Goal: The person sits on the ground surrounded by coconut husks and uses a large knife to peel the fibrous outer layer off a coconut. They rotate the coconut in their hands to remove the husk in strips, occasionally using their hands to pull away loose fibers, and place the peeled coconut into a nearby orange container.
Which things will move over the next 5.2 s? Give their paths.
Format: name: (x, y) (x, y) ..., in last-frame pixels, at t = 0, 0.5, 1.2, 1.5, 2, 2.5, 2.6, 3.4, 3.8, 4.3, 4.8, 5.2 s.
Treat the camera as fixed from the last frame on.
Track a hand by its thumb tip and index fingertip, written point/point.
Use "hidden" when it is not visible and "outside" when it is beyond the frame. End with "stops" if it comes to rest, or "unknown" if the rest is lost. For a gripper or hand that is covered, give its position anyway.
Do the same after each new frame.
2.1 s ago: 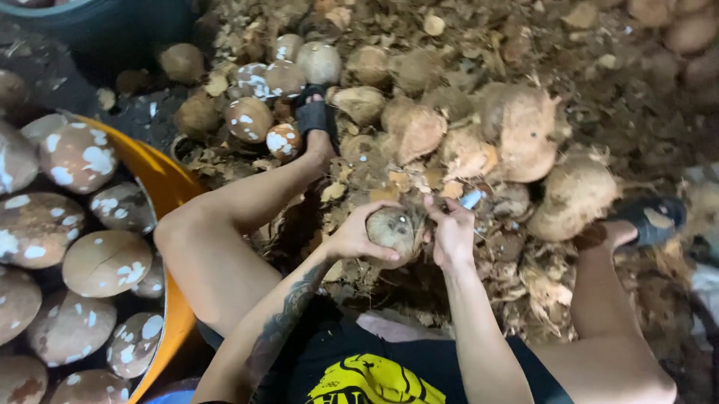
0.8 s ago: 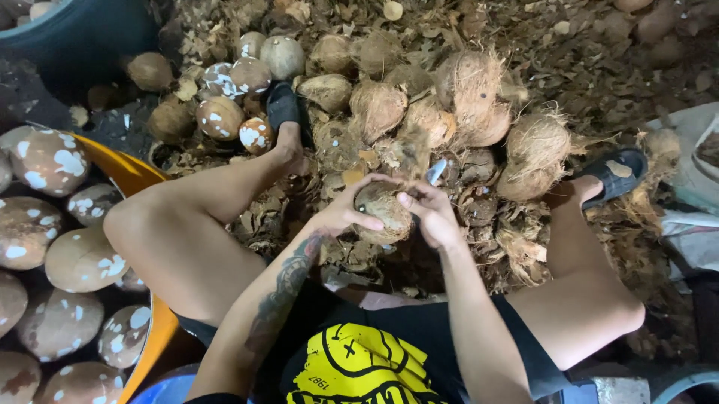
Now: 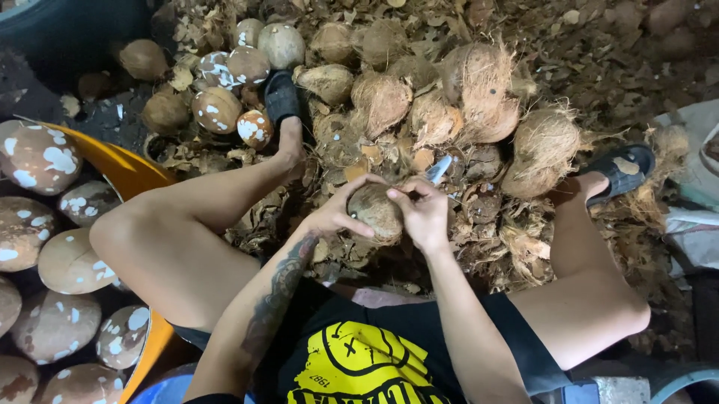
round brown coconut: (375, 213) (372, 207) (370, 206) (372, 207) (358, 193) (358, 199) (360, 200) (367, 199) (366, 203) (360, 202) (377, 200) (372, 194)
left hand: (377, 240)/(391, 184) (379, 216)/(379, 174) (366, 213)/(376, 171) (367, 220)/(381, 175) (345, 169)/(361, 165) (357, 168)/(350, 170) (364, 171)/(354, 171) (362, 174)/(374, 177) (346, 180)/(371, 177) (363, 179)/(354, 179) (377, 172)/(367, 182) (364, 172)/(369, 172)
right hand: (384, 190)/(394, 193) (397, 177)/(403, 187) (404, 179)/(407, 184) (422, 177)/(419, 183) (537, 161)/(548, 167) (366, 208)/(375, 213) (382, 201)/(384, 209) (390, 190)/(392, 192) (459, 179)/(462, 181) (379, 203)/(382, 209) (374, 207)/(385, 198) (455, 191)/(463, 187)

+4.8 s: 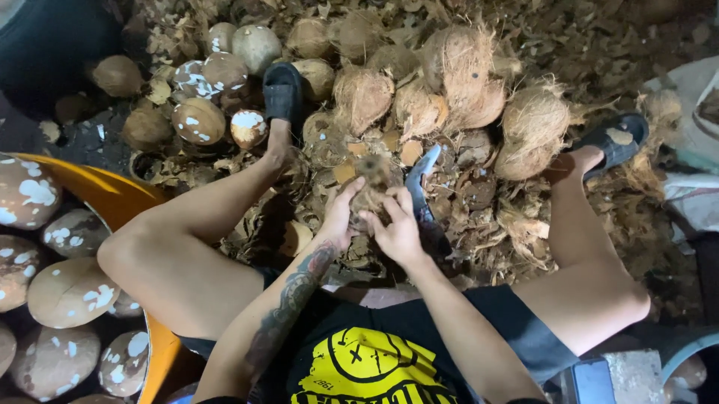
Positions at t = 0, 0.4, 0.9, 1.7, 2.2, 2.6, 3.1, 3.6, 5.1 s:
round brown coconut: (366, 204) (360, 199) (374, 184) (357, 184) (356, 185) (355, 189) (357, 187) (367, 186) (366, 184)
large curved knife: (416, 192) (416, 192) (416, 192) (442, 193) (465, 242) (389, 236) (410, 231) (394, 232) (428, 227)
left hand: (363, 176)/(354, 186) (349, 178)/(355, 176) (383, 206)/(373, 159) (363, 192)/(351, 153) (345, 162)/(353, 158) (347, 164)/(352, 158) (351, 165)/(353, 158) (367, 161)/(361, 153) (358, 159)/(361, 154)
right hand: (364, 211)/(374, 201) (445, 185)/(453, 180) (486, 227)/(501, 229) (424, 220)/(433, 223) (404, 290)/(416, 289) (387, 282)/(386, 281) (403, 274)/(404, 281) (399, 280)/(399, 284) (409, 269)/(409, 270)

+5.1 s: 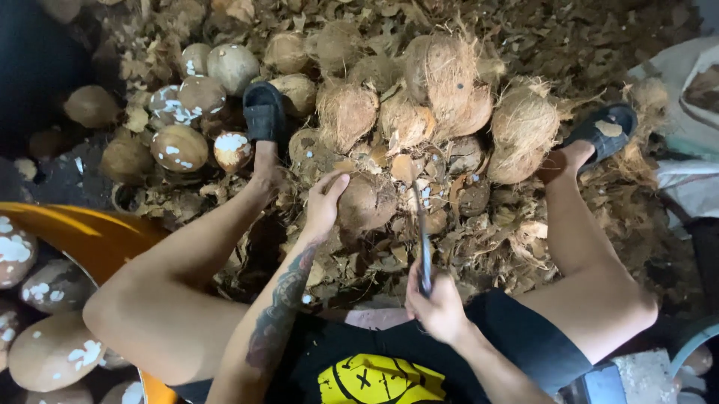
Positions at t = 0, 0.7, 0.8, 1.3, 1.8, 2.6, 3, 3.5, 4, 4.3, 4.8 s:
large curved knife: (424, 241) (490, 323) (416, 298) (399, 231) (389, 235) (412, 263) (415, 242) (385, 234) (448, 234) (498, 350) (416, 235)
left hand: (347, 176)/(350, 169) (334, 171)/(337, 171) (335, 170)/(334, 170) (329, 171)/(335, 168) (340, 174)/(341, 171) (359, 187)/(353, 172) (357, 190)/(349, 167) (363, 197)/(349, 171) (346, 195)/(348, 170) (337, 193)/(333, 176) (344, 198)/(344, 174)
right hand: (408, 288)/(408, 289) (429, 333)/(429, 335) (404, 301)/(406, 300) (384, 280)/(389, 269) (392, 282)/(393, 286) (388, 292)/(394, 287) (400, 288)/(403, 279) (390, 277)/(391, 280) (414, 286)/(421, 274) (436, 343)/(436, 330) (400, 280)/(403, 280)

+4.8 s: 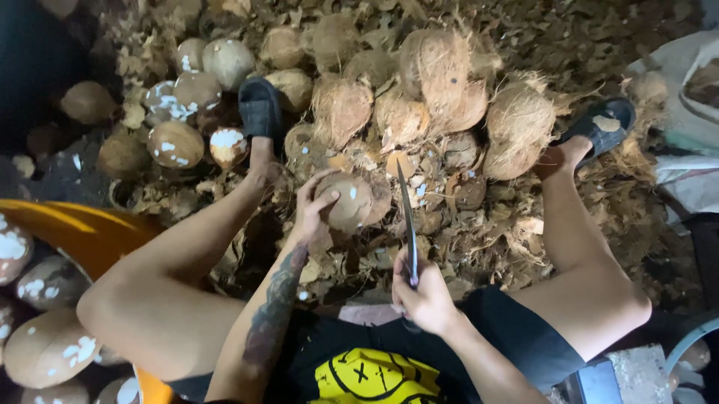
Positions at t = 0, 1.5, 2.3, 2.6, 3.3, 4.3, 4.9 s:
large curved knife: (409, 230) (448, 349) (487, 347) (372, 231) (408, 276) (404, 269) (393, 251)
left hand: (337, 193)/(338, 169) (338, 172)/(332, 169) (337, 174)/(334, 166) (339, 176)/(334, 164) (337, 179)/(336, 166) (338, 181)/(334, 172) (339, 175)/(343, 177)
right hand: (393, 275)/(395, 275) (377, 294)/(362, 302) (404, 307)/(406, 329) (380, 274)/(383, 274) (414, 261)/(383, 293) (394, 266)/(393, 284) (391, 288)/(394, 291)

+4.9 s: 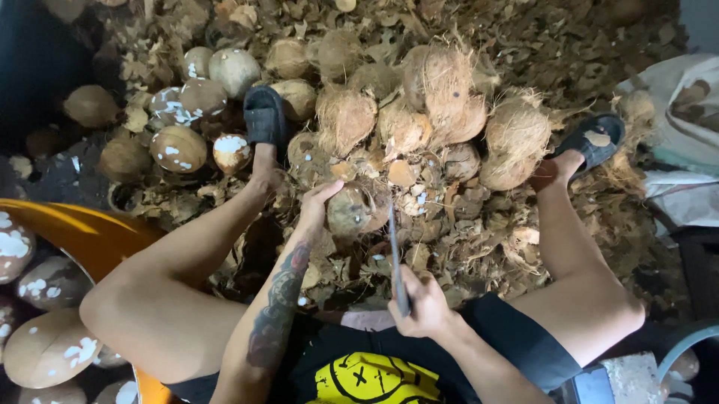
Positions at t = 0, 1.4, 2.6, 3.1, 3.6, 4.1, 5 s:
large curved knife: (397, 258) (370, 236) (367, 232) (462, 303) (383, 229) (371, 231) (470, 342)
left hand: (343, 184)/(346, 186) (321, 184)/(325, 189) (343, 197)/(324, 182) (330, 191)/(325, 182) (322, 190)/(318, 183) (337, 192)/(327, 180) (321, 188)/(327, 193)
right hand: (394, 295)/(397, 297) (355, 277)/(364, 271) (376, 278)/(374, 265) (401, 302)/(407, 305) (360, 261)/(370, 267) (380, 273)/(379, 271) (405, 288)/(398, 294)

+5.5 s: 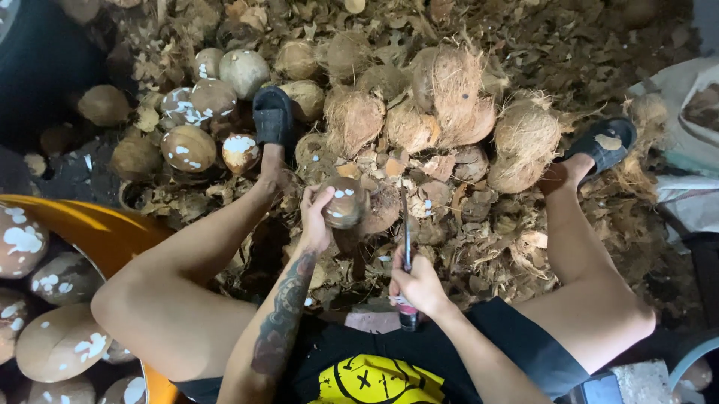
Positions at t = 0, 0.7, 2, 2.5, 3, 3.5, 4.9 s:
large curved knife: (407, 241) (387, 232) (415, 219) (410, 273) (445, 283) (395, 250) (377, 239)
left hand: (335, 187)/(329, 190) (355, 182)/(337, 178) (337, 200)/(335, 182) (334, 181)/(337, 178) (324, 174)/(334, 183) (336, 181)/(341, 185) (347, 173)/(345, 185)
right hand: (393, 277)/(390, 277) (392, 278)/(394, 274) (399, 243)/(401, 233) (401, 269)/(398, 268) (404, 300)/(405, 304) (390, 279)/(387, 285) (381, 277)/(384, 269)

